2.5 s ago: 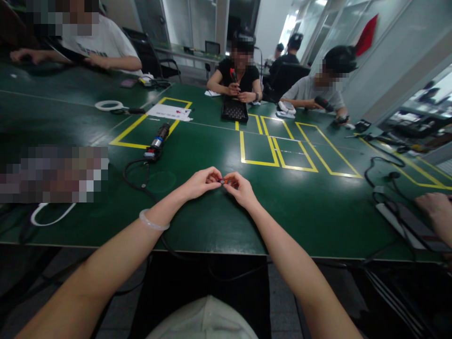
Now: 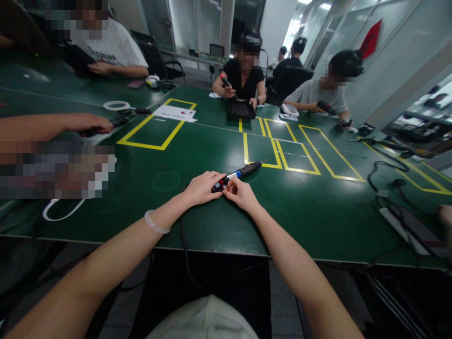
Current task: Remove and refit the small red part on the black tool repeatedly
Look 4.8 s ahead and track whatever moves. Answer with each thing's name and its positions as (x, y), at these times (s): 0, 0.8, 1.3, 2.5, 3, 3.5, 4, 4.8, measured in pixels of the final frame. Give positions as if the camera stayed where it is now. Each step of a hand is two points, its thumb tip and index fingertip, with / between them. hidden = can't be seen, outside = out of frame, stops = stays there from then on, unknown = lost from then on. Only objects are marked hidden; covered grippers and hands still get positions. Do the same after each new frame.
left hand: (223, 192)/(227, 176) (225, 190)/(226, 177) (224, 190)/(226, 176) (225, 189)/(226, 177) (225, 188)/(226, 177) (225, 188)/(226, 176) (226, 189)/(227, 176) (224, 190)/(223, 185)
right hand: (224, 192)/(229, 189) (227, 190)/(225, 189) (227, 190)/(225, 188) (228, 187)/(225, 187) stops

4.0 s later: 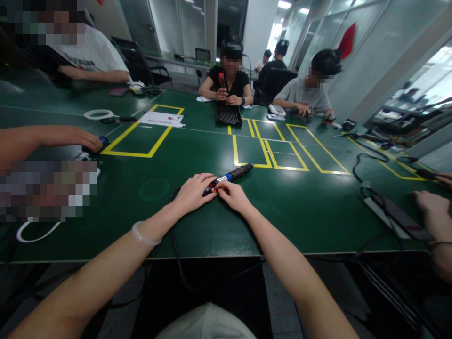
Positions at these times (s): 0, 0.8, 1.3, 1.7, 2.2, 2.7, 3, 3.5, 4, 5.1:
black corded electric screwdriver: (226, 177) (224, 178) (224, 178) (224, 177) (224, 177) (201, 165) (168, 152) (155, 150) (153, 149) (147, 150)
left hand: (216, 192)/(217, 180) (214, 194)/(213, 189) (215, 194)/(213, 186) (216, 191)/(212, 182) (213, 189)/(211, 177) (190, 176)/(185, 167) (164, 164)/(151, 164) (152, 164)/(142, 156) (151, 164)/(143, 158) (150, 161)/(141, 160)

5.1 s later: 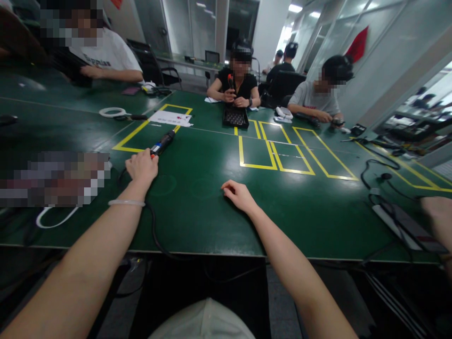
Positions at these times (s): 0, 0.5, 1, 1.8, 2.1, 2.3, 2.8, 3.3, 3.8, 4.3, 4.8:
left hand: (158, 158)/(150, 156) (155, 155)/(150, 154) (163, 149)/(162, 142) (224, 182)/(229, 183) (219, 178)/(216, 191) (221, 187)/(218, 193) (221, 191)/(219, 186) (219, 189)/(219, 185) (220, 189)/(218, 191) stops
right hand: (225, 190)/(222, 190) (225, 191)/(221, 190) (224, 191)/(221, 190) (216, 193)/(218, 191) (220, 189)/(222, 186) stops

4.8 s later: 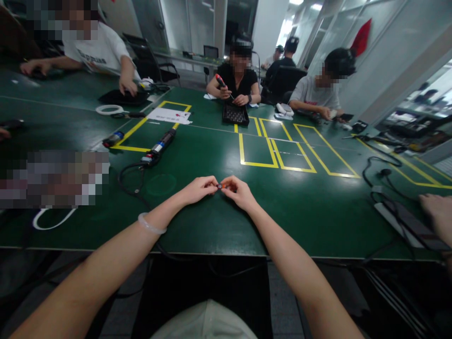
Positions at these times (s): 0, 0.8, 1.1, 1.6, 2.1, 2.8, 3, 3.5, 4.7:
black corded electric screwdriver: (160, 147) (160, 147) (157, 147) (156, 147) (179, 152) (225, 175) (226, 176) (225, 176) (228, 174)
left hand: (218, 189)/(218, 190) (174, 158)/(169, 154) (158, 159)/(144, 159) (162, 159)/(149, 158) (180, 166)/(170, 162) (214, 189)/(212, 179) (215, 191)/(214, 180) (216, 191)/(215, 179) (218, 189)/(219, 175)

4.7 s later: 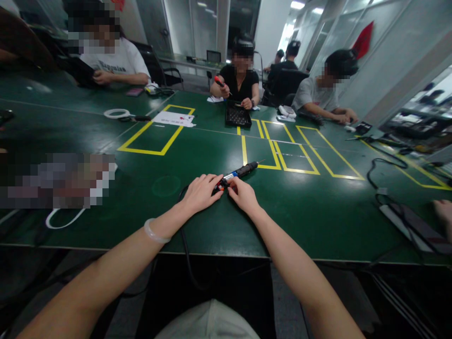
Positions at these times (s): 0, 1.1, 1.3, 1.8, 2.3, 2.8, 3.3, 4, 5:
black corded electric screwdriver: (232, 175) (232, 175) (229, 175) (229, 174) (228, 175) (212, 166) (171, 149) (163, 148) (165, 150)
left hand: (222, 191)/(222, 176) (221, 189)/(223, 175) (218, 188)/(220, 174) (216, 188)/(212, 178) (216, 189)/(209, 180) (200, 178)/(192, 170) (168, 162)/(152, 159) (162, 161)/(156, 157) (178, 159)/(177, 158)

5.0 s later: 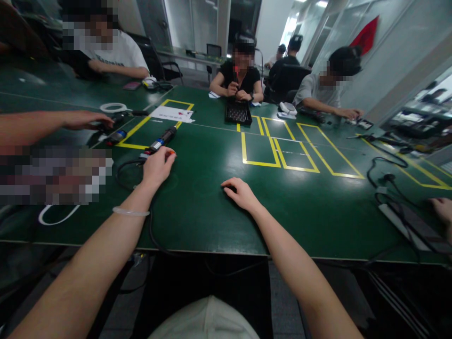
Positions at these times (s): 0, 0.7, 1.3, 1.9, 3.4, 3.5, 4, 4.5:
left hand: (175, 155)/(175, 154) (220, 191)/(226, 181) (220, 184)/(223, 185) (220, 189)/(220, 190) (219, 194)/(218, 188) (219, 195)/(218, 187) (219, 194)/(219, 189) (218, 192)/(222, 183)

